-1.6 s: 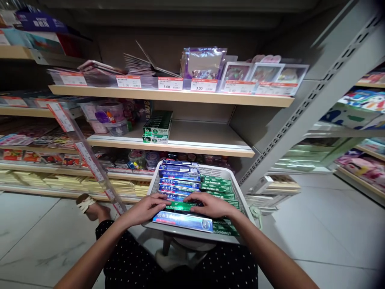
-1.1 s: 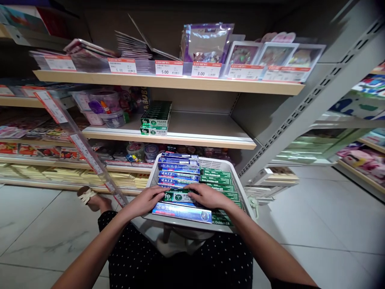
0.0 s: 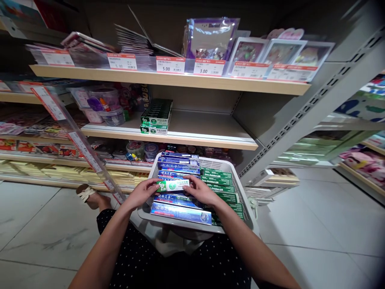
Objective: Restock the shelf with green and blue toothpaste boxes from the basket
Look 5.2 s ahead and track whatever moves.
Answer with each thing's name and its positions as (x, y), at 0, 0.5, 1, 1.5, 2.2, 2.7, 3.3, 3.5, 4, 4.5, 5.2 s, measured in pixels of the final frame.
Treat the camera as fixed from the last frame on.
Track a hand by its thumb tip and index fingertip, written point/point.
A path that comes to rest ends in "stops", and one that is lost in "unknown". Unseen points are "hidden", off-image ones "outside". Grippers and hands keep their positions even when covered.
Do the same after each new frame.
green and white toothpaste box: (173, 185) (171, 179) (152, 122) stops
green and white toothpaste box: (217, 174) (217, 174) (217, 174) (217, 174) (217, 174) (216, 173) (212, 170) (212, 168) (214, 164) (211, 164) (190, 133)
left hand: (162, 184)/(165, 181) (157, 178)/(156, 172) (140, 120)/(138, 117) (142, 121)/(139, 118) (151, 139)/(149, 132) (203, 181)/(207, 173) (204, 169)/(203, 169) (204, 166)/(201, 165) (203, 163)/(200, 161) (202, 162)/(198, 160) (180, 133)/(178, 127)
right hand: (184, 187)/(182, 177) (184, 180)/(185, 171) (164, 123)/(167, 120) (165, 123)/(167, 120) (208, 137)/(208, 135) (220, 186)/(217, 168) (217, 169)/(218, 170) (219, 166)/(219, 165) (220, 161)/(223, 160) (217, 163)/(220, 159) (199, 134)/(202, 130)

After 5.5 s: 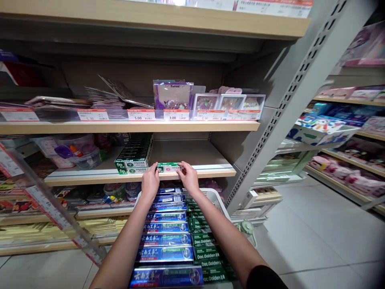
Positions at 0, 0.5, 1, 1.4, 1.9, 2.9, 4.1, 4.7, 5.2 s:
green and white toothpaste box: hidden hidden (197, 199) (200, 208) (202, 208) (199, 209) (169, 171) (169, 167) (168, 166)
left hand: (159, 169)/(159, 162) (159, 167)/(159, 160) (159, 183)/(159, 172) (188, 217)/(191, 205) (190, 210)/(190, 202) (186, 209)/(186, 204) (159, 172)/(157, 167) (159, 167)/(157, 163) (162, 176)/(156, 164)
right hand: (178, 169)/(177, 164) (179, 168)/(177, 161) (195, 177)/(195, 170) (214, 216)/(206, 201) (213, 207)/(213, 199) (212, 209)/(213, 206) (180, 173)/(182, 166) (179, 168)/(181, 162) (185, 174)/(187, 165)

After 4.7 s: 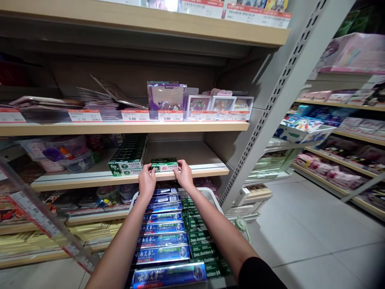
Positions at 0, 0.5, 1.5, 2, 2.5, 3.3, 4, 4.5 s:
green and white toothpaste box: hidden hidden (194, 220) (187, 216) (186, 216) (171, 176) (165, 169) (164, 168)
green and white toothpaste box: hidden hidden (197, 233) hidden hidden (187, 224) stops
left hand: (154, 168)/(152, 164) (158, 176)/(152, 164) (187, 229)/(186, 214) (179, 221)/(175, 217) (177, 220)/(174, 217) (160, 180)/(157, 175) (155, 173)/(153, 167) (154, 169)/(153, 165)
right hand: (175, 168)/(176, 162) (180, 174)/(182, 165) (206, 231)/(205, 214) (201, 214)/(205, 220) (201, 214)/(204, 218) (183, 179)/(186, 174) (176, 172)/(177, 163) (175, 170)/(176, 161)

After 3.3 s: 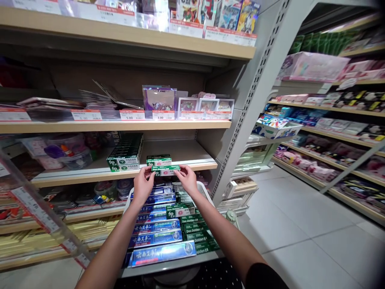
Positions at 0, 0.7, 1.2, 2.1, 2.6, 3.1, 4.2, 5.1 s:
green and white toothpaste box: (165, 170) (160, 164) (159, 162) stops
green and white toothpaste box: (180, 211) (180, 211) (180, 211) (180, 211) (179, 210) (177, 207) (173, 204) (160, 166)
left hand: (155, 172)/(153, 167) (150, 166)/(148, 162) (150, 164)/(148, 160) (158, 195)/(159, 190) (170, 216)/(169, 205) (166, 207)/(163, 204) (163, 205)/(159, 201) (149, 168)/(149, 163)
right hand: (176, 170)/(178, 166) (170, 165)/(171, 158) (169, 164)/(170, 156) (189, 186)/(189, 182) (191, 211)/(187, 196) (188, 205)/(189, 194) (185, 204)/(187, 202) (171, 168)/(172, 163)

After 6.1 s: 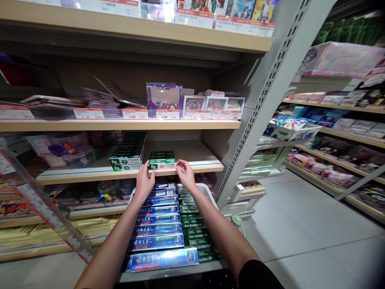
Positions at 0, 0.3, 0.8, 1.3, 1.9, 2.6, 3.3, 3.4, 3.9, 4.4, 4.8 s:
green and white toothpaste box: hidden hidden (192, 202) (193, 203) (167, 198) (167, 195) (164, 169) (164, 169) (162, 165) stops
green and white toothpaste box: hidden hidden hidden (193, 206) (170, 205) stops
green and white toothpaste box: hidden hidden hidden (194, 212) (170, 214) stops
left hand: (154, 171)/(150, 160) (160, 186)/(163, 179) (189, 219)/(192, 196) (189, 217)/(194, 199) (157, 201)/(155, 203) (156, 197)/(152, 196) (152, 171)/(150, 167) (152, 170)/(151, 166) (152, 167)/(150, 162) (152, 164)/(150, 161) (145, 179)/(144, 174)
right hand: (177, 167)/(178, 162) (192, 178)/(191, 177) (195, 208)/(190, 193) (201, 214)/(192, 196) (179, 199)/(179, 200) (178, 196)/(178, 191) (174, 170)/(176, 163) (175, 169)/(176, 164) (172, 167)/(173, 162) (170, 165)/(173, 159) (180, 178)/(181, 169)

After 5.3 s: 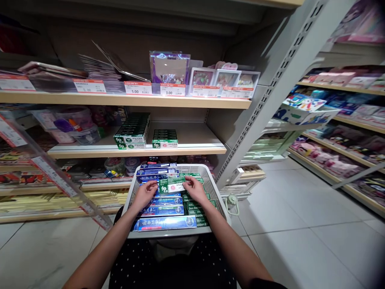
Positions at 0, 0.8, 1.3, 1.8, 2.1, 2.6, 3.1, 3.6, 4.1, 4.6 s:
green and white toothpaste box: (171, 181) (170, 178) (170, 181) (170, 183) (170, 179) (165, 148) (166, 144) stops
left hand: (159, 186)/(158, 182) (159, 184)/(157, 183) (159, 184)/(156, 180) (160, 184)/(156, 180) (159, 180)/(155, 176) (156, 148)/(153, 145) (156, 145)/(155, 142) (156, 143)/(155, 138) (151, 160)/(152, 150) (161, 185)/(159, 181)
right hand: (184, 183)/(184, 177) (183, 183)/(184, 180) (183, 182)/(185, 181) (182, 182)/(184, 178) (182, 178)/(184, 173) (177, 148)/(178, 143) (175, 145)/(176, 140) (175, 143)/(176, 138) (183, 158)/(183, 152) (182, 184)/(182, 178)

